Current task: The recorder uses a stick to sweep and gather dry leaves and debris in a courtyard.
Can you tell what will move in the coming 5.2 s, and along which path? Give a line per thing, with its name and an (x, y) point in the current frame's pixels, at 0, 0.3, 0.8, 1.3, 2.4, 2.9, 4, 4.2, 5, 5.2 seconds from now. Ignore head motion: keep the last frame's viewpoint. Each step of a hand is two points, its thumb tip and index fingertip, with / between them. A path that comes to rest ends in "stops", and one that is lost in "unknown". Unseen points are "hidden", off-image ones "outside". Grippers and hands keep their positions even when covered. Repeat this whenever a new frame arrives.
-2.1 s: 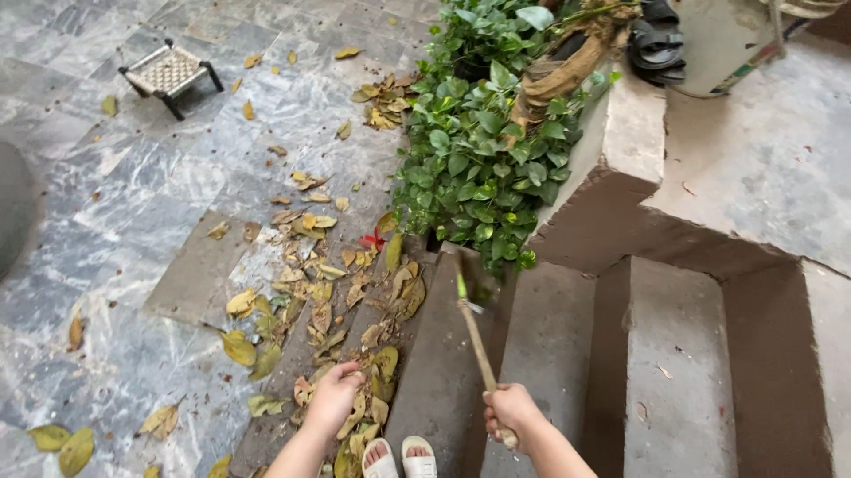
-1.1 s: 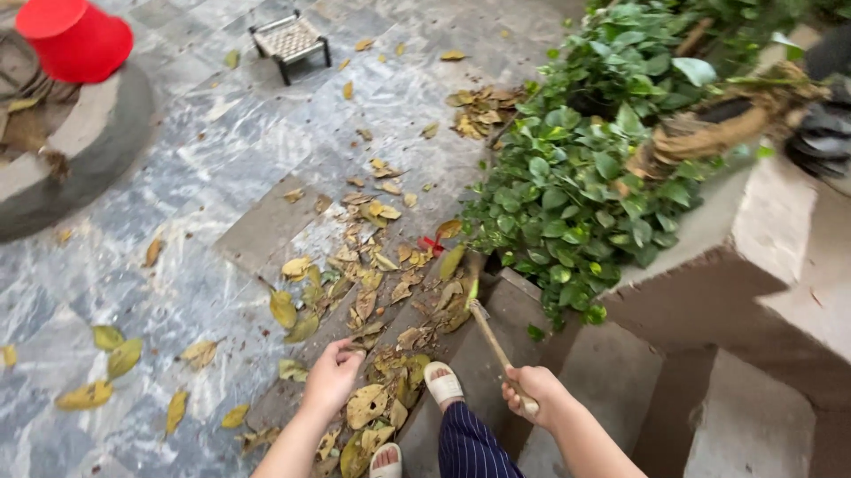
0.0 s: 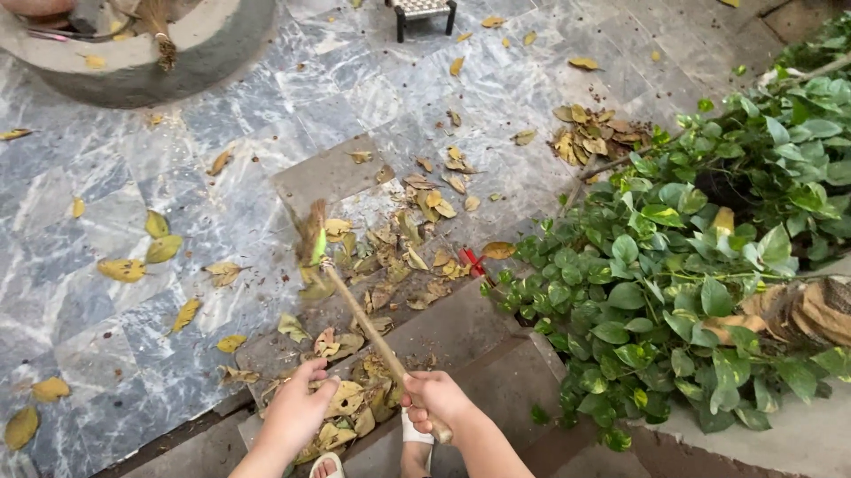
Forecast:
wooden-handled broom with green head: (356, 311) (437, 351) (435, 360) (484, 364) (385, 400) (335, 392) (142, 465) (44, 433) (316, 395) (345, 365)
pile of dry leaves: (372, 299) (356, 306) (356, 306) (356, 306) (326, 335) (288, 363) (201, 412) (190, 415) (290, 355) (290, 355)
left hand: (334, 382)/(323, 361) (326, 390)/(315, 371) (303, 418)/(292, 396) (322, 405)/(312, 386) (283, 448)/(275, 434) outside/(218, 471) outside outside outside outside
right hand: (407, 378)/(398, 383) (452, 395)/(448, 402) (447, 403)/(450, 412) (476, 405)/(473, 412) (395, 422)/(393, 424) (378, 428)/(379, 442) (180, 473)/outside (128, 450)/(123, 471) (372, 404)/(398, 415) (417, 374)/(446, 371)

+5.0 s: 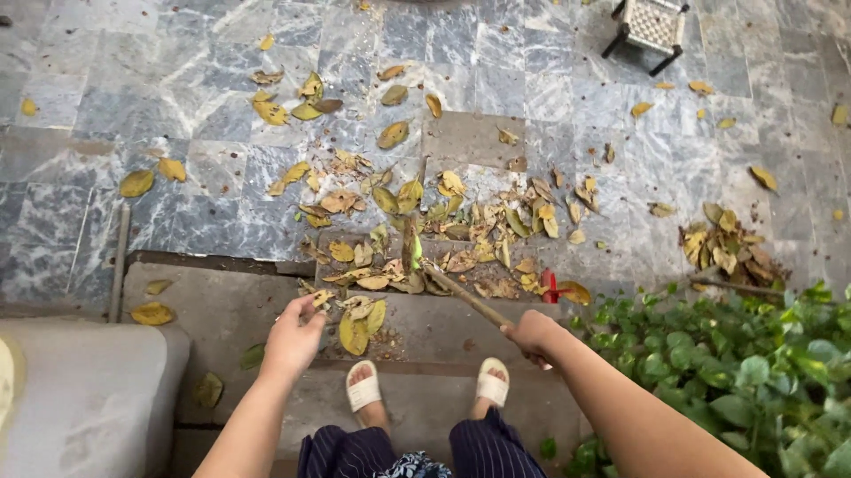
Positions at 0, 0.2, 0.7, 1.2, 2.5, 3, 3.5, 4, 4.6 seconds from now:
wooden-handled broom with green head: (459, 291) (488, 284) (510, 282) (466, 257) (483, 289) (504, 238) (472, 291) (478, 247) (472, 250)
pile of dry leaves: (425, 246) (425, 246) (425, 246) (425, 246) (425, 246) (446, 232) (442, 237) (448, 236) (438, 232)
left hand: (320, 316)/(309, 299) (356, 336)/(340, 320) (390, 355)/(370, 339) (361, 326)/(343, 319) (454, 384)/(436, 391) (461, 389)/(441, 396) (456, 389)/(438, 395) (453, 387)/(436, 393) (461, 394)/(442, 400)
right hand: (503, 328)/(522, 351) (550, 331)/(574, 345) (587, 315)/(599, 314) (538, 263)/(543, 259) (515, 245)/(513, 239) (540, 199)/(552, 190) (506, 249)/(508, 245) (533, 209)/(537, 204) (529, 207)/(527, 201)

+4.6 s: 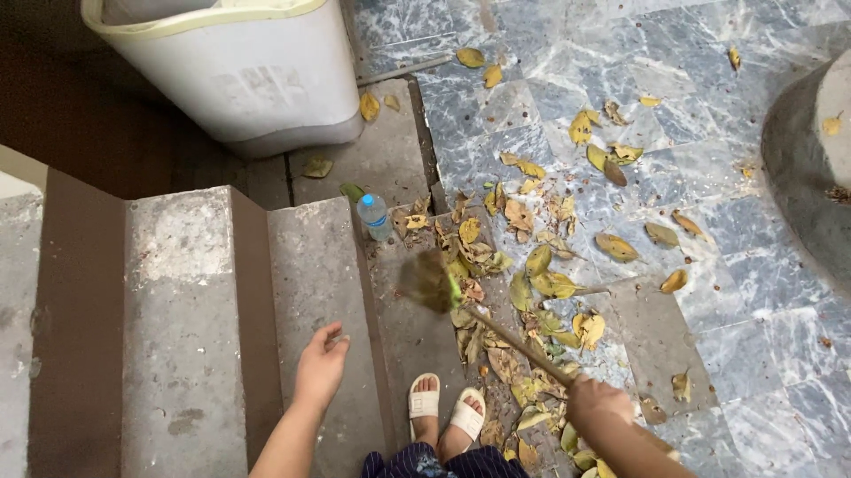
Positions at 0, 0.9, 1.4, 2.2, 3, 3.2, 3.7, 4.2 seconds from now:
wooden-handled broom with green head: (505, 339) (504, 377) (561, 335) (510, 235) (452, 148) (453, 149) (440, 159) (438, 173)
pile of dry leaves: (516, 292) (516, 292) (523, 292) (514, 265) stops
left hand: (346, 339)/(338, 324) (366, 324)/(358, 310) (381, 310)/(370, 294) (376, 245)/(365, 231) (379, 190)/(369, 183) (385, 194)/(373, 183) (384, 202)/(376, 182) (382, 201)/(382, 189)
right hand: (580, 397)/(587, 395) (599, 440)/(608, 443) (643, 402)/(651, 410) (571, 296)/(574, 298) (471, 192)/(482, 199) (474, 192)/(482, 198) (462, 196)/(467, 202) (464, 210)/(465, 215)

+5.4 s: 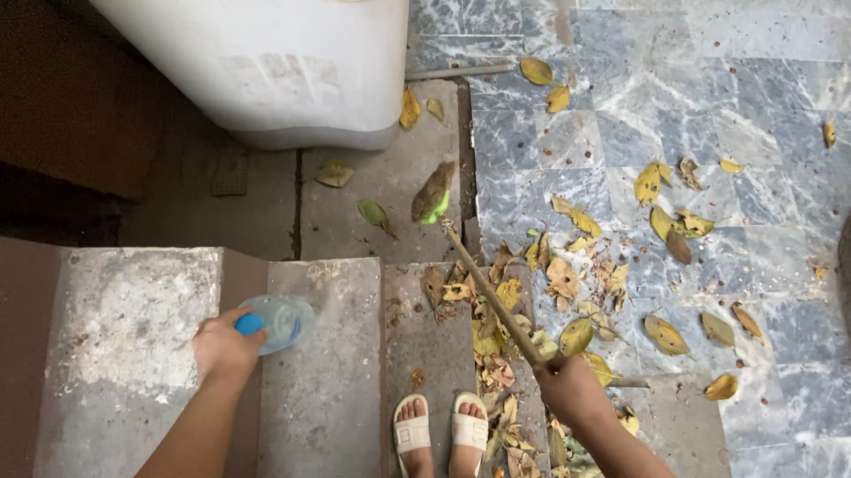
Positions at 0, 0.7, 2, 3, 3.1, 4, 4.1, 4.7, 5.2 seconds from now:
wooden-handled broom with green head: (480, 279) (482, 318) (597, 476) outside outside outside outside outside outside
plastic water bottle with blue cap: (274, 323) (266, 343) (248, 370) stops
pile of dry leaves: (539, 319) (539, 319) (616, 449) outside outside outside outside outside outside
left hand: (264, 334)/(248, 312) (283, 359)/(257, 333) outside/(319, 456) outside outside outside outside outside outside
right hand: (539, 368)/(544, 376) (554, 416)/(560, 419) outside outside outside outside outside outside outside

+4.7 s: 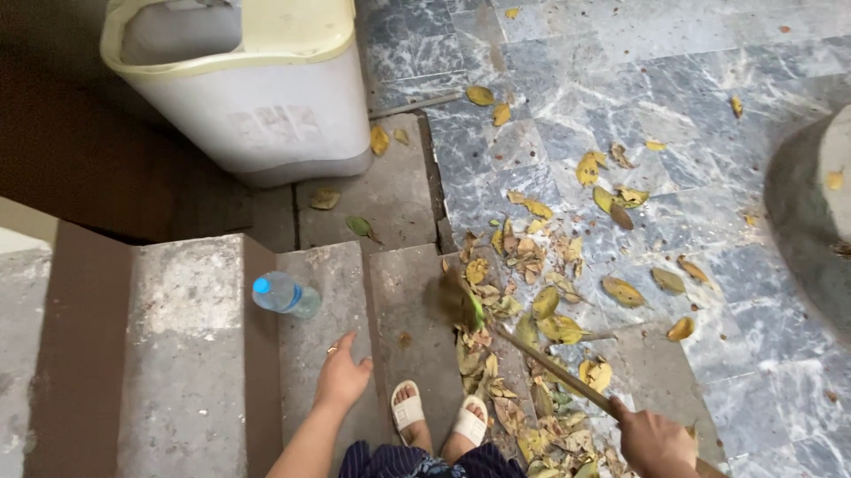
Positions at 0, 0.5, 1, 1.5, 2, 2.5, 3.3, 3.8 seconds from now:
wooden-handled broom with green head: (535, 355) (498, 394) (586, 342) (550, 347) (518, 306) (491, 293) (561, 248) (498, 263)
pile of dry leaves: (525, 319) (532, 324) (545, 325) (550, 323) (543, 292) (533, 261) (563, 246) (557, 237)
left hand: (368, 359)/(350, 330) (389, 361)/(372, 330) (408, 358)/(391, 326) (424, 340)/(407, 308) (434, 282)/(425, 252) (423, 243)/(419, 219) (439, 235)/(433, 210) (422, 230)/(418, 207)
right hand: (633, 424)/(612, 402) (609, 453)/(580, 424) (661, 417)/(653, 402) (624, 424)/(616, 412) (580, 366)/(574, 352) (544, 341)/(542, 344) (600, 300)/(600, 291) (539, 302)/(541, 305)

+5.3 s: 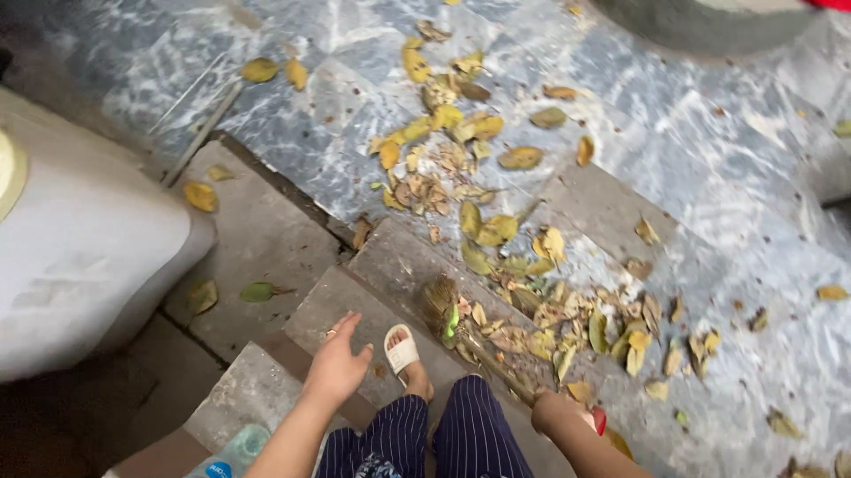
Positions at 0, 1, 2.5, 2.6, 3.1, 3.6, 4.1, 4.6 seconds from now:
wooden-handled broom with green head: (489, 362) outside (621, 388) (579, 364) (472, 323) (558, 361) (468, 328) (570, 398)
pile of dry leaves: (503, 252) (578, 275) (525, 259) stops
left hand: (368, 347)/(356, 314) (494, 366)/(494, 326) (477, 336)/(475, 299) (467, 331)/(466, 295) (403, 296)/(406, 262) (403, 278)/(405, 247) (393, 277)/(399, 245) (419, 278)/(426, 247)
right hand: (547, 424)/(538, 408) outside (654, 477)/(639, 454) (617, 455)/(610, 442) (505, 383)/(510, 388) (580, 426)/(573, 426) (509, 383)/(504, 376) (604, 444)/(615, 445)

